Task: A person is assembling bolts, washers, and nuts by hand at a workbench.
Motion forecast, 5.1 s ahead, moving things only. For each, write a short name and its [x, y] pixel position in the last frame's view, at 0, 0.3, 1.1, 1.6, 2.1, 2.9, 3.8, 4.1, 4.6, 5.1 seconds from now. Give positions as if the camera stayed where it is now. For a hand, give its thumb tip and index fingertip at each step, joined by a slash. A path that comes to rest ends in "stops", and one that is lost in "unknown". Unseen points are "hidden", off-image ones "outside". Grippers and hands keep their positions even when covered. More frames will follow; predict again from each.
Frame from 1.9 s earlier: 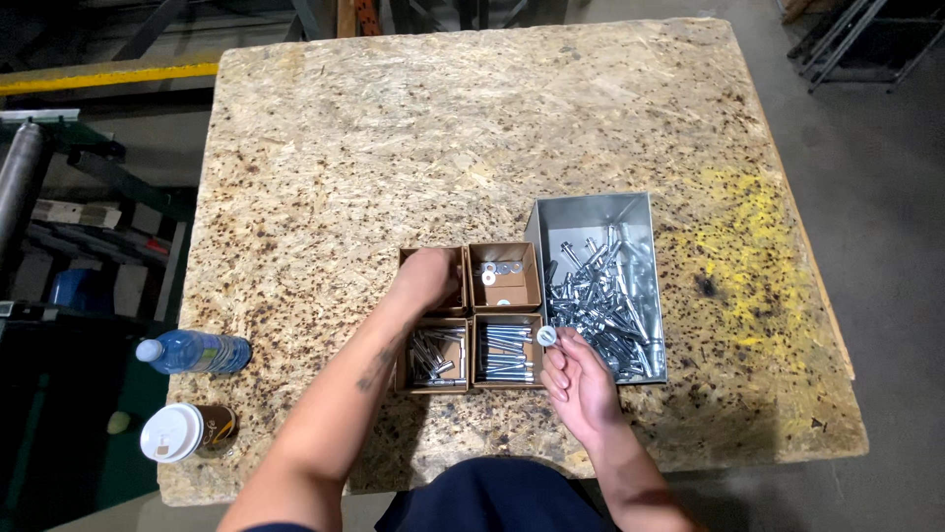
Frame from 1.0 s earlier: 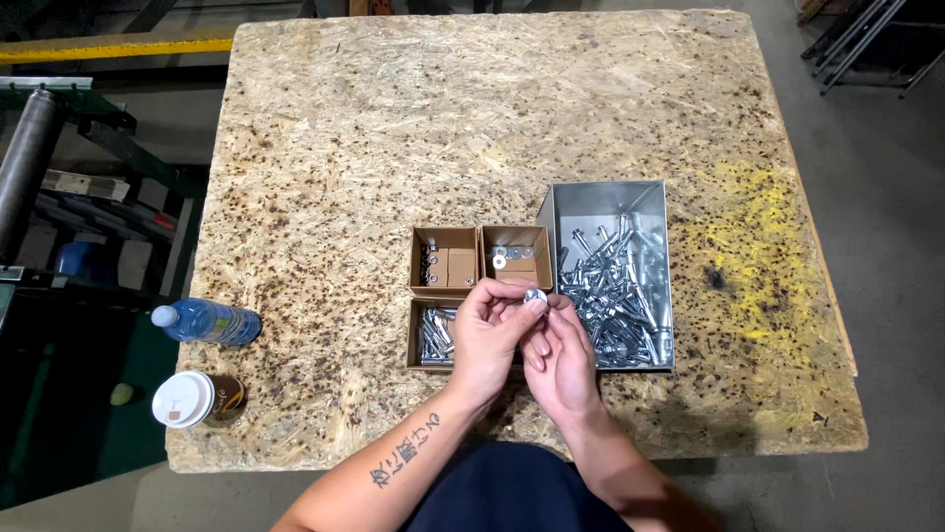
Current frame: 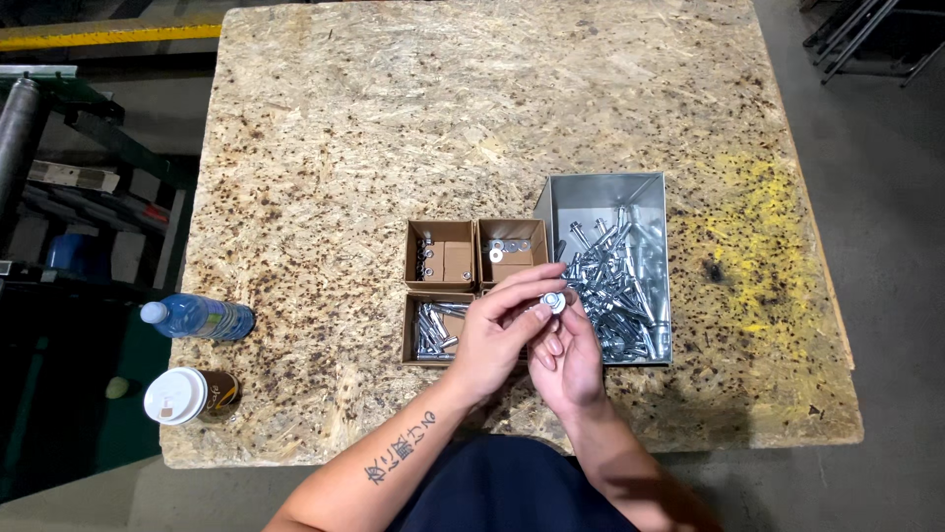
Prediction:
steel bolt with sleeve and washer: [554, 304] [564, 299] [602, 310] hidden hidden hidden hidden hidden hidden hidden
small steel nut: [552, 301] [564, 296] [595, 308] hidden hidden hidden hidden hidden hidden hidden
long steel bolt: hidden hidden hidden hidden hidden [532, 287] [538, 334] [549, 341] [556, 331] [545, 307]
steel sleeve: hidden hidden hidden hidden hidden [483, 289] [538, 334] [549, 341] [556, 331] hidden
left hand: [551, 309]/[559, 282] [480, 261]/[465, 216] [438, 264]/[439, 257] [442, 328]/[445, 333] [446, 332]/[448, 334] [454, 293]/[452, 279] [506, 269]/[512, 268] [502, 259]/[508, 259] [499, 256]/[502, 263] [543, 300]/[548, 286]
right hand: [566, 305]/[560, 302] [572, 305]/[571, 302] [623, 309]/[612, 303] [550, 320]/[540, 312] [522, 337]/[524, 341] [570, 289]/[559, 283] [544, 322]/[530, 326] [556, 333]/[541, 336] [571, 327]/[557, 329] [556, 300]/[549, 296]

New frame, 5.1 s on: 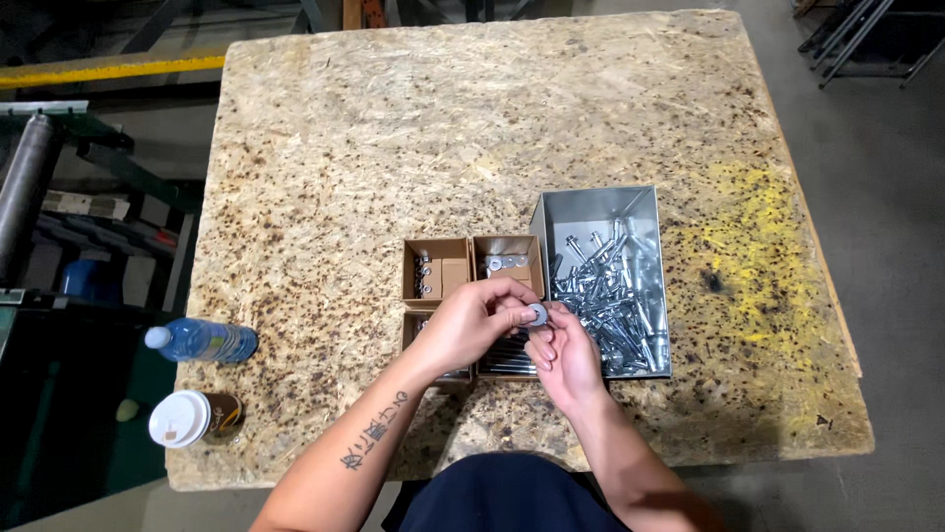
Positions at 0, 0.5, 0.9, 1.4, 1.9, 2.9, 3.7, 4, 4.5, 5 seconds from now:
long steel bolt: [540, 321] [543, 321] [547, 342] [556, 340] [529, 313] [535, 321] [632, 316] [620, 323] hidden hidden
flat steel washer: [536, 315] [542, 318] [546, 340] [554, 337] [520, 307] [526, 316] [610, 305] hidden hidden hidden
small steel nut: hidden hidden hidden hidden [507, 307] [520, 317] [607, 302] hidden hidden hidden
left hand: [534, 315]/[538, 301] [486, 270]/[491, 267] [436, 267]/[437, 275] [437, 266]/[433, 267] [498, 320]/[508, 303] [525, 328]/[516, 299] [415, 266]/[408, 252] [420, 294]/[417, 296] [449, 358]/[448, 361] [451, 335]/[448, 332]
right hand: [552, 313]/[544, 310] [551, 322]/[547, 319] [546, 334]/[548, 352] [556, 334]/[558, 352] [543, 311]/[529, 304] [549, 322]/[536, 314] [630, 324]/[626, 311] [612, 322]/[610, 315] [521, 355]/[519, 358] [510, 352]/[511, 357]

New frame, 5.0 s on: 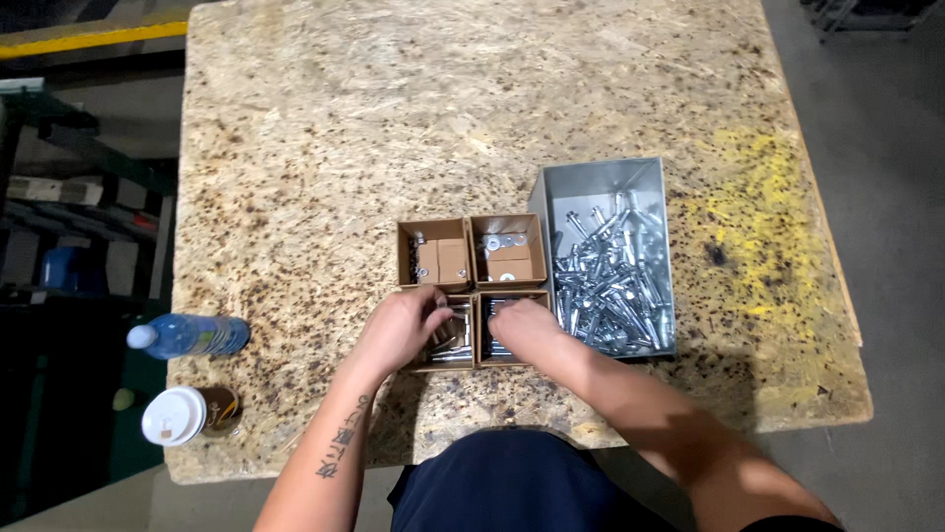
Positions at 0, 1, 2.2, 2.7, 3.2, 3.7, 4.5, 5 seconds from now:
long steel bolt: hidden [498, 305] [545, 326] [572, 340] [570, 337] stops
steel sleeve: hidden [460, 299] [545, 326] [572, 340] [570, 337] stops
left hand: [448, 319]/[445, 315] [432, 303]/[437, 290] [508, 261]/[503, 262] [498, 251]/[495, 257] [498, 255]/[493, 255] [513, 247]/[506, 247] [492, 257]/[493, 253] [499, 257]/[506, 251]
right hand: [508, 331]/[508, 335] [520, 307]/[504, 301] [549, 308]/[540, 321] [575, 319]/[569, 340] [572, 322]/[570, 335] stops

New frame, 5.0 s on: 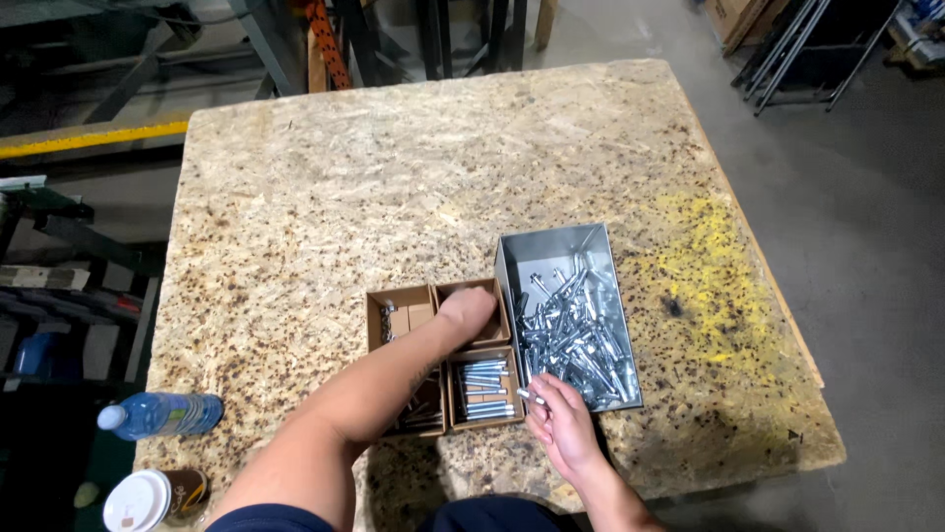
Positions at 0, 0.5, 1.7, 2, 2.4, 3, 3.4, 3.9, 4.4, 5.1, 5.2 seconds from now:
long steel bolt: [533, 398] [526, 378] [528, 384] [529, 372] [524, 370] [498, 368] [504, 364] [519, 380] [583, 353] hidden hidden
steel sleeve: [533, 398] [526, 378] hidden hidden hidden hidden hidden hidden [583, 353] hidden hidden
flat steel washer: hidden [483, 329] [525, 382] [526, 368] [518, 365] [489, 362] [498, 360] [514, 378] hidden hidden hidden
small steel nut: hidden hidden hidden hidden [446, 319] [478, 358] [497, 359] [514, 378] hidden hidden hidden
left hand: [471, 322]/[478, 316] [484, 332]/[490, 322] [404, 320]/[404, 325] [398, 323]/[398, 328] [438, 333]/[447, 320] [480, 361]/[474, 365] [499, 389]/[470, 303] [463, 329]/[441, 284] [409, 325]/[403, 314] [414, 397]/[413, 405] [415, 410]/[415, 416]
right hand: [533, 383]/[534, 396] [532, 371]/[522, 371] [535, 384]/[526, 387] [541, 366]/[527, 372] [528, 364]/[520, 365] [509, 367]/[508, 366] [517, 363]/[516, 366] [528, 376]/[525, 378] [568, 348]/[570, 345] [491, 392]/[491, 401] [489, 389]/[491, 398]

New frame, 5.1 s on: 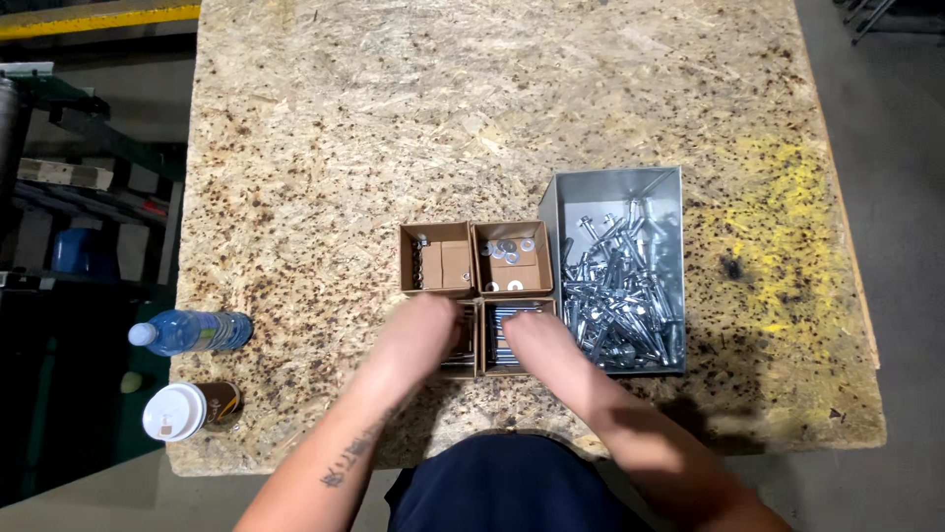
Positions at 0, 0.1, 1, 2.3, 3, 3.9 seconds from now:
long steel bolt: hidden hidden [551, 316] [525, 324] [555, 322] [562, 294]
steel sleeve: hidden hidden hidden [520, 328] [555, 322] [562, 294]
left hand: [443, 337]/[441, 343] [442, 346]/[441, 352] [456, 361]/[453, 352] [507, 357]/[524, 325] [506, 249]/[507, 258] [539, 256]/[547, 242]
right hand: [520, 336]/[520, 345] [518, 332]/[519, 341] [542, 321]/[535, 309] [516, 331]/[504, 338] [570, 318]/[557, 319] [578, 303]/[566, 294]

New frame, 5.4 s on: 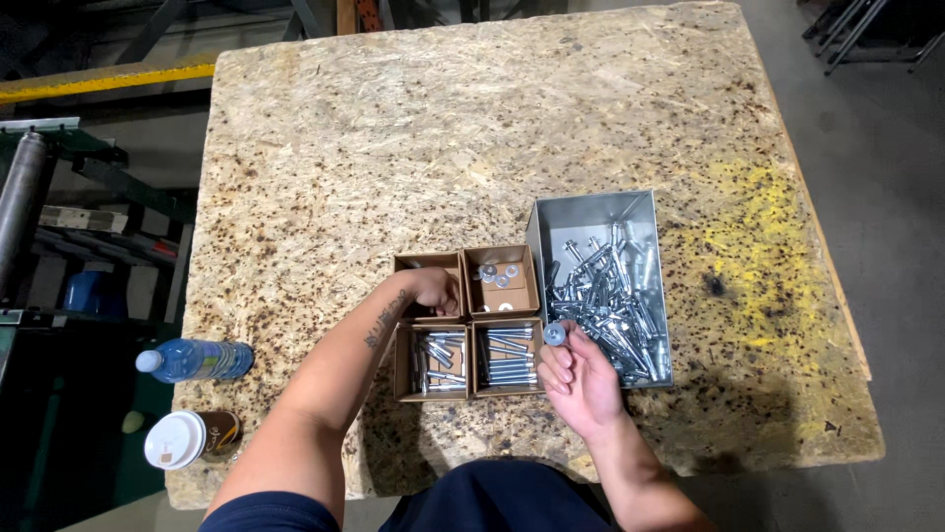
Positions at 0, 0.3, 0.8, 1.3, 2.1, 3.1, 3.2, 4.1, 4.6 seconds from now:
long steel bolt: [557, 337] [558, 333] [536, 325] [529, 329] [544, 337] [619, 332] [610, 335] hidden hidden
flat steel washer: [554, 334] [555, 331] [532, 322] [522, 325] [542, 336] [604, 326] hidden hidden hidden
small steel nut: hidden hidden [507, 314] [515, 328] [542, 334] [601, 325] hidden hidden hidden
long steel bolt: hidden hidden hidden hidden hidden hidden hidden [513, 330] [543, 316]
steel sleeve: hidden hidden hidden hidden hidden hidden hidden [440, 325] [470, 315]
left hand: [458, 312]/[457, 308] [452, 307]/[455, 307] [502, 314]/[507, 306] [510, 328]/[516, 324] [459, 289]/[449, 232] [427, 367]/[435, 368] [442, 370]/[440, 365] [433, 331]/[431, 307] [462, 318]/[458, 306]
right hand: [571, 334]/[563, 333] [573, 334]/[564, 332] [554, 326]/[546, 321] [545, 332]/[538, 325] [562, 332]/[551, 340] [614, 341]/[609, 328] [600, 332]/[595, 323] [511, 339]/[507, 332] [550, 318]/[540, 308]

